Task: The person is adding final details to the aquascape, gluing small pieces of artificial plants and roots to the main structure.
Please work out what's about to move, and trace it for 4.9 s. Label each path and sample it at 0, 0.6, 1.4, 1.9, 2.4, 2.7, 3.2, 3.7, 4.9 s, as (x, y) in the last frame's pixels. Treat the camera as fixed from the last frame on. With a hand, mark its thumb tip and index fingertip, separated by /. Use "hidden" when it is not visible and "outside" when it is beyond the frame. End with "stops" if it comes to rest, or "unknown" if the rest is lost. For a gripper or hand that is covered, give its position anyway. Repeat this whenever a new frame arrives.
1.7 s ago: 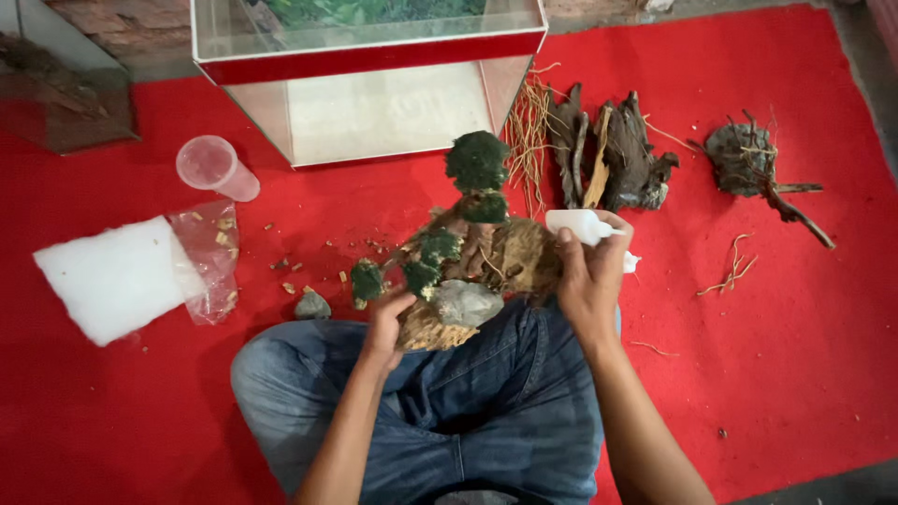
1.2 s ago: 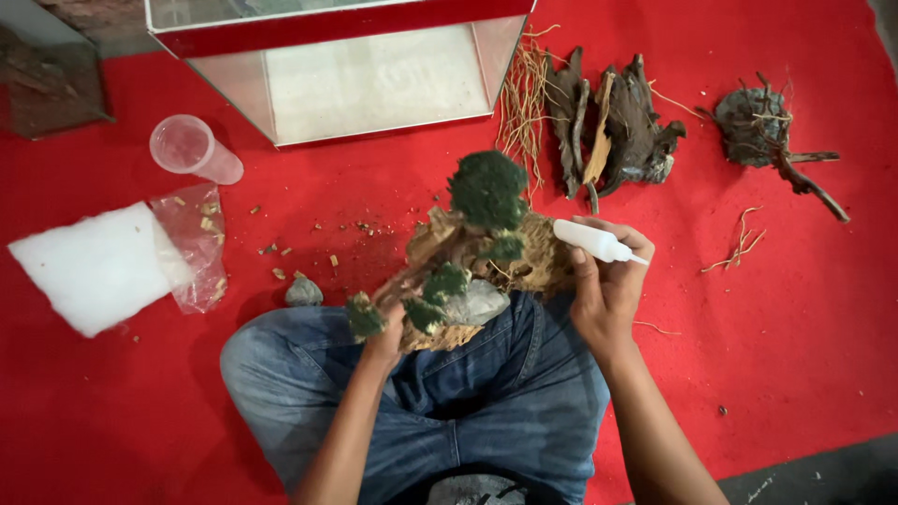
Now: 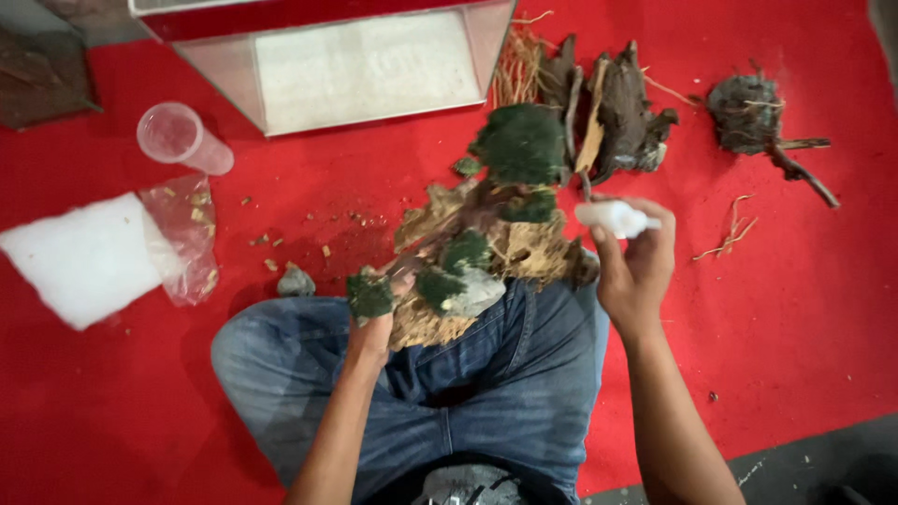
miniature tree on driftwood base: (460, 255) (433, 283) (440, 277) (446, 270) (394, 217) (378, 209) (388, 218) (393, 218) (388, 224)
white glue bottle: (615, 219) (506, 159) (507, 164) (513, 169) stops
left hand: (418, 275)/(404, 258) (376, 310)/(380, 302) unknown
right hand: (592, 228)/(626, 205) (505, 169)/(506, 153) (506, 178)/(510, 150) (535, 216)/(533, 222) (452, 190)/(455, 197) (420, 188)/(426, 191) (442, 211)/(440, 208) (451, 195)/(464, 195) (443, 197)/(445, 199)

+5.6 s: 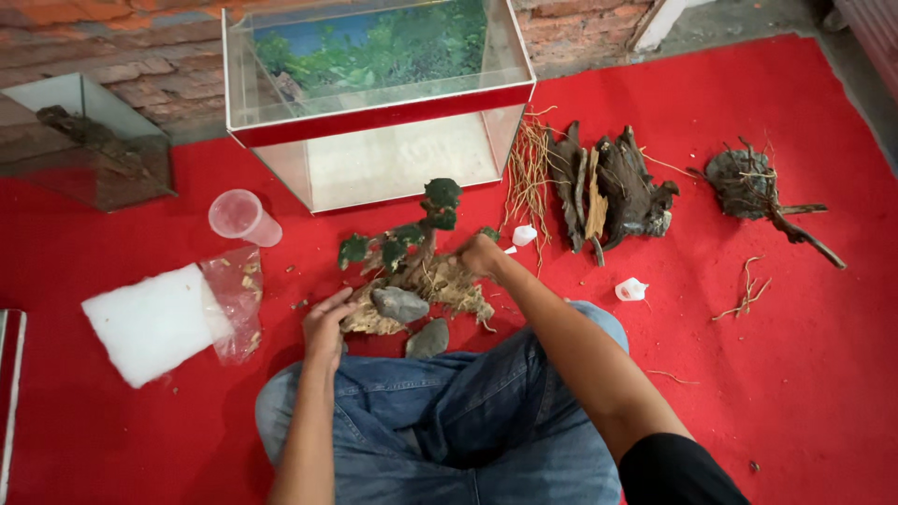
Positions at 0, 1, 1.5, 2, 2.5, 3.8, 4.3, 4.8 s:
left hand: (359, 303)/(349, 288) (362, 320)/(348, 300) (361, 317)/(346, 300) (357, 317)/(346, 300) (358, 317)/(347, 298) (351, 303)/(346, 294) (351, 288)/(341, 279) (353, 284)/(333, 280)
right hand: (462, 260)/(460, 261) (451, 263)/(452, 262) (563, 213)/(563, 221) (552, 220)/(559, 225) (558, 228)/(556, 232) (564, 216)/(567, 220) (583, 223)/(584, 223) (575, 244)/(579, 225)

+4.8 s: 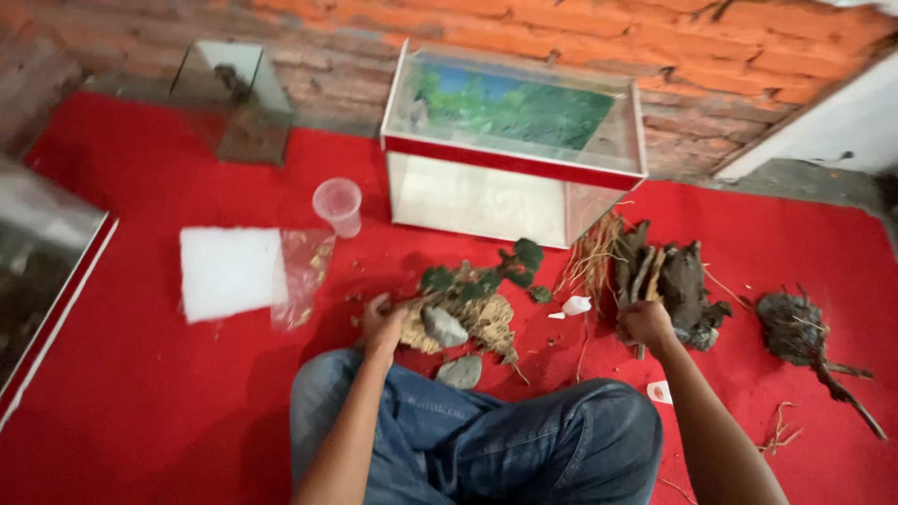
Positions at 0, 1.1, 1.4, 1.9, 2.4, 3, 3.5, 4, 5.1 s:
miniature tree on driftwood base: (460, 306) (476, 297) (477, 296) (473, 298) stops
thin root twig: hidden (688, 321) (616, 317) (600, 332) (509, 338) (469, 328) (458, 321) (459, 318) (482, 314)
left hand: (408, 301)/(389, 292) (424, 299)/(413, 299) (418, 301)/(401, 301) (408, 314)/(374, 303) (432, 345)/(434, 338) (421, 315)/(403, 301) (439, 321)/(440, 313) (440, 321)/(444, 314) (434, 326)/(441, 318)
right hand: (615, 333)/(621, 316) (685, 335)/(682, 336) (614, 316)/(609, 312) (596, 333)/(594, 335) (492, 341)/(493, 342) (460, 320)/(463, 322) (462, 308)/(462, 310) (462, 304)/(462, 307) (487, 305)/(487, 305)

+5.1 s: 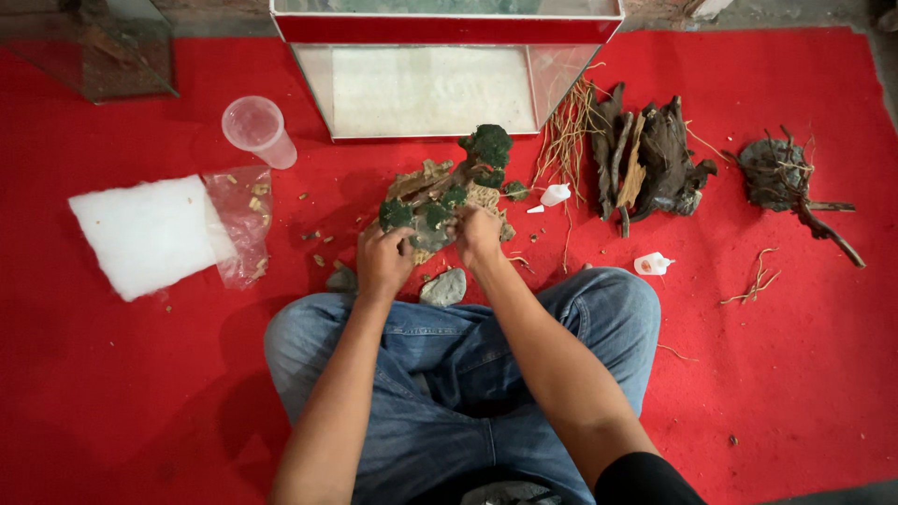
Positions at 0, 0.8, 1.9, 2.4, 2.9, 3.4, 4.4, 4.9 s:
left hand: (406, 243)/(412, 233) (390, 235)/(370, 232) (394, 241)/(368, 231) (395, 242)/(369, 231) (397, 243)/(369, 232) stops

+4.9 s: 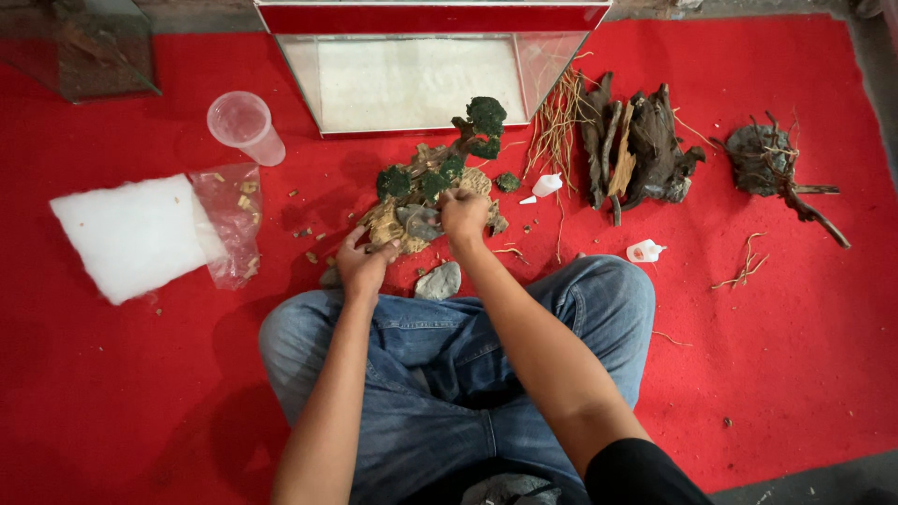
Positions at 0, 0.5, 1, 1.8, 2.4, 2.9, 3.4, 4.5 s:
thin root twig: (446, 201) (447, 201) (445, 206) (446, 200) (447, 212) (455, 219) (454, 218) (488, 248)
left hand: (396, 240)/(362, 228) (398, 239)/(362, 226) (398, 241)/(362, 226) (399, 240)/(363, 227) (389, 236)/(363, 229) (388, 235)/(366, 228) (388, 239)/(366, 226) (478, 261)/(477, 257)
right hand: (444, 193)/(439, 200) (441, 199)/(439, 202) (432, 206)/(431, 208) (437, 199)/(430, 202) (441, 207)/(440, 206) (452, 213)/(450, 210) (452, 214)/(448, 210) (462, 277)/(460, 284)

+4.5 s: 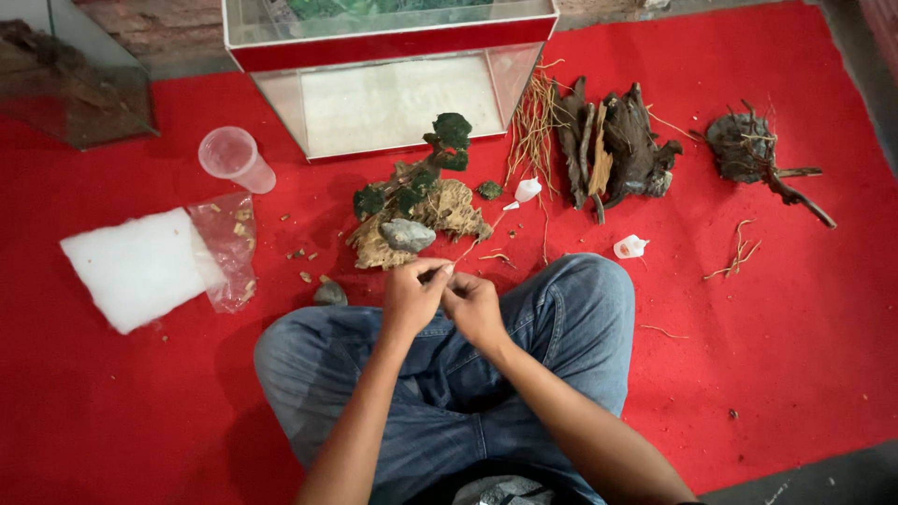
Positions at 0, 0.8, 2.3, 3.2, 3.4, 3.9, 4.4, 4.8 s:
thin root twig: (463, 254) (447, 276) (432, 274) (444, 278) (444, 282) (438, 290) (441, 282) (440, 270)
left hand: (452, 267)/(452, 263) (441, 276)/(441, 273) (421, 291)/(426, 289) (436, 289)/(437, 293) (438, 296)/(445, 292) (424, 304)/(429, 303) (437, 292)/(442, 293) (432, 279)/(436, 277)
right hand: (441, 285)/(439, 291) (456, 274)/(465, 281) (454, 277)/(458, 287) (450, 283)/(462, 284) (452, 284)/(463, 286) (453, 309)/(462, 310) (451, 282)/(460, 284) (462, 284)/(460, 288)

